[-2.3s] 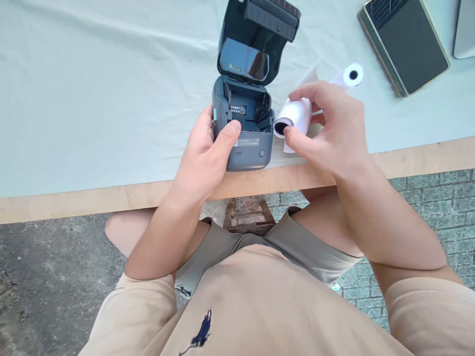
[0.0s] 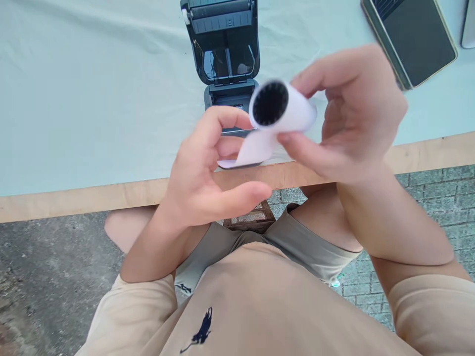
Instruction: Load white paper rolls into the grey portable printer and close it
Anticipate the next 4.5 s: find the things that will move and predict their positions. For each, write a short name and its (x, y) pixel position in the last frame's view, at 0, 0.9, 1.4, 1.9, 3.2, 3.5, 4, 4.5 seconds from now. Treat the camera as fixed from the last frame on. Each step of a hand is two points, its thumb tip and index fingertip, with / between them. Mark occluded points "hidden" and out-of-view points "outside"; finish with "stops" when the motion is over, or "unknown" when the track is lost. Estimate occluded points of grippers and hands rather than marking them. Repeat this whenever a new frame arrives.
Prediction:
grey portable printer: (232, 107) (232, 107) (217, 124) (210, 112) (237, 107) (233, 108) (254, 132) (260, 134)
white paper roll with wide black core: (282, 109) (235, 114) (229, 111) (230, 104) (247, 144) (244, 148) (263, 128) (267, 132)
right hand: (279, 138)/(284, 110) (245, 112)/(239, 102) (256, 124)/(253, 105) unknown

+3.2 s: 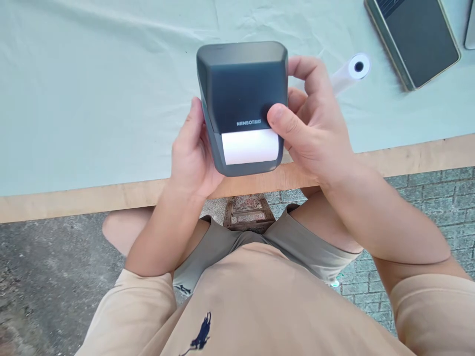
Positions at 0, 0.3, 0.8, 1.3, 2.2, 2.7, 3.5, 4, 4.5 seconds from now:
grey portable printer: (243, 109) (240, 110) (261, 135) (266, 136) (231, 118) (233, 115) (232, 126) (230, 125) (238, 122)
white paper roll with wide black core: (250, 145) (247, 149) (267, 129) (271, 133) (308, 121) stops
white paper roll with narrow core: (351, 72) (351, 72) (351, 72) (351, 72) (351, 72) (348, 74) (245, 119) (238, 114) (245, 127)
left hand: (196, 88)/(240, 92) (191, 86)/(239, 91) (219, 105)/(250, 118) (231, 108)/(258, 121) (188, 95)/(222, 94) (186, 93)/(227, 89) (201, 101)/(231, 105) (196, 100)/(229, 102) (198, 98)/(230, 105)

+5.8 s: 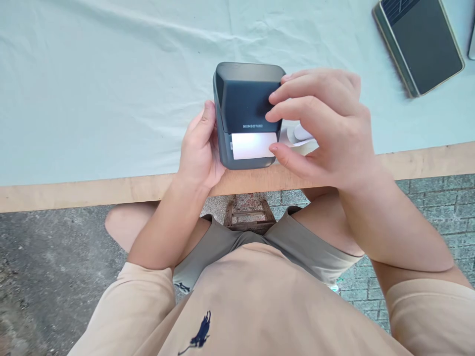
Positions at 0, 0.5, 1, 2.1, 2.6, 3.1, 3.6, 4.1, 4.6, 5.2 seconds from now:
grey portable printer: (249, 115) (254, 119) (259, 125) (266, 124) (266, 126) (255, 116) (254, 115) (258, 114) (263, 117) (257, 123)
white paper roll with wide black core: (299, 133) (299, 133) (299, 133) (299, 133) (299, 133) (299, 133) (299, 133) (326, 127) (282, 147) (265, 111)
white paper roll with narrow core: (253, 145) (256, 153) (255, 159) (266, 119) (272, 123) (321, 105) (370, 86) (385, 79) stops
left hand: (209, 96)/(239, 97) (211, 99)/(237, 107) (221, 110)/(242, 114) (226, 103)/(249, 108) (237, 105)/(259, 110) (220, 97)/(252, 96) (219, 97)/(246, 94) (220, 96)/(251, 93) (233, 98)/(258, 106) (232, 101)/(252, 109)
right hand: (274, 141)/(271, 126) (272, 131)/(279, 87) (272, 129)/(276, 85) (324, 70)/(313, 75) (286, 122)/(273, 114) unknown

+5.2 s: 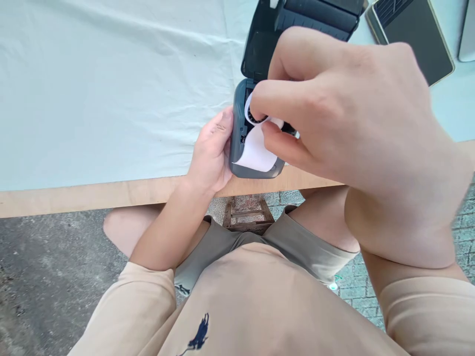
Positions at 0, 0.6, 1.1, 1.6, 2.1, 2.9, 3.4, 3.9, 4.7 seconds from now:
grey portable printer: (254, 127) (253, 127) (256, 125) (256, 124) (258, 120) (267, 125) (259, 128) stops
white paper roll with wide black core: (261, 117) (270, 123) (267, 120) (265, 119) (259, 114) (266, 127) (255, 162) (254, 158) (265, 121)
left hand: (229, 105)/(249, 112) (231, 106)/(252, 115) (228, 102)/(253, 112) (226, 103)/(250, 110) (219, 100)/(249, 102) (259, 154)/(256, 117) (245, 124)/(254, 119) (215, 101)/(246, 112) (225, 102)/(253, 110)
right hand: (283, 106)/(280, 125) (278, 121)/(261, 102) unknown

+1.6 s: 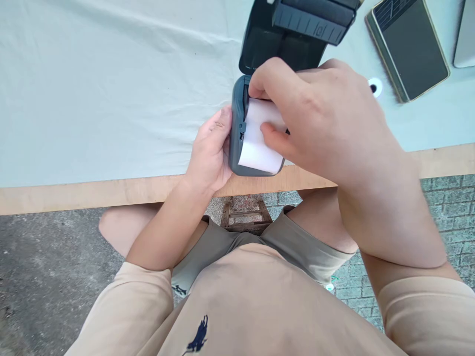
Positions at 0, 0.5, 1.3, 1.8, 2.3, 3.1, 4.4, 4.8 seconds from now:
grey portable printer: (256, 124) (258, 120) (267, 124) (259, 127) (259, 125) (261, 125) (259, 118) (256, 117)
white paper roll with wide black core: (265, 119) (259, 113) (266, 127) (254, 162) (254, 158) (265, 121) (388, 65) (388, 65)
left hand: (226, 102)/(251, 110) (220, 99)/(250, 101) (259, 154)/(257, 117) (245, 123)/(254, 119) (215, 100)/(247, 112) (225, 101)/(253, 109) (218, 94)/(249, 104) (219, 92)/(252, 100)
right hand: (276, 119)/(259, 97) (262, 171)/(252, 149) (309, 117)/(311, 63) (258, 139)/(269, 85) (267, 150)/(270, 67) (274, 126)/(271, 115) unknown

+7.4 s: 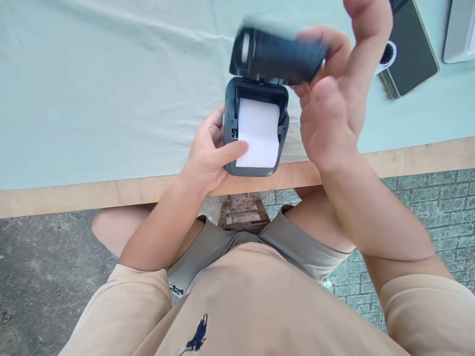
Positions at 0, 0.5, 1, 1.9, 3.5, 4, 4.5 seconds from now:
grey portable printer: (255, 124) (251, 124) (253, 123) (256, 127) (250, 115) (251, 123) (253, 120)
white paper roll with wide black core: (386, 56) (386, 56) (386, 56) (386, 56) (436, 64) (262, 114) (258, 110)
white paper roll with narrow core: (259, 117) (252, 156) (253, 155) (263, 124) (327, 100) stops
left hand: (254, 141)/(247, 111) (241, 120)/(246, 109) (215, 98)/(239, 105) (225, 105)/(253, 107) (211, 96)/(238, 99) (218, 102)/(243, 103) (216, 99)/(241, 104)

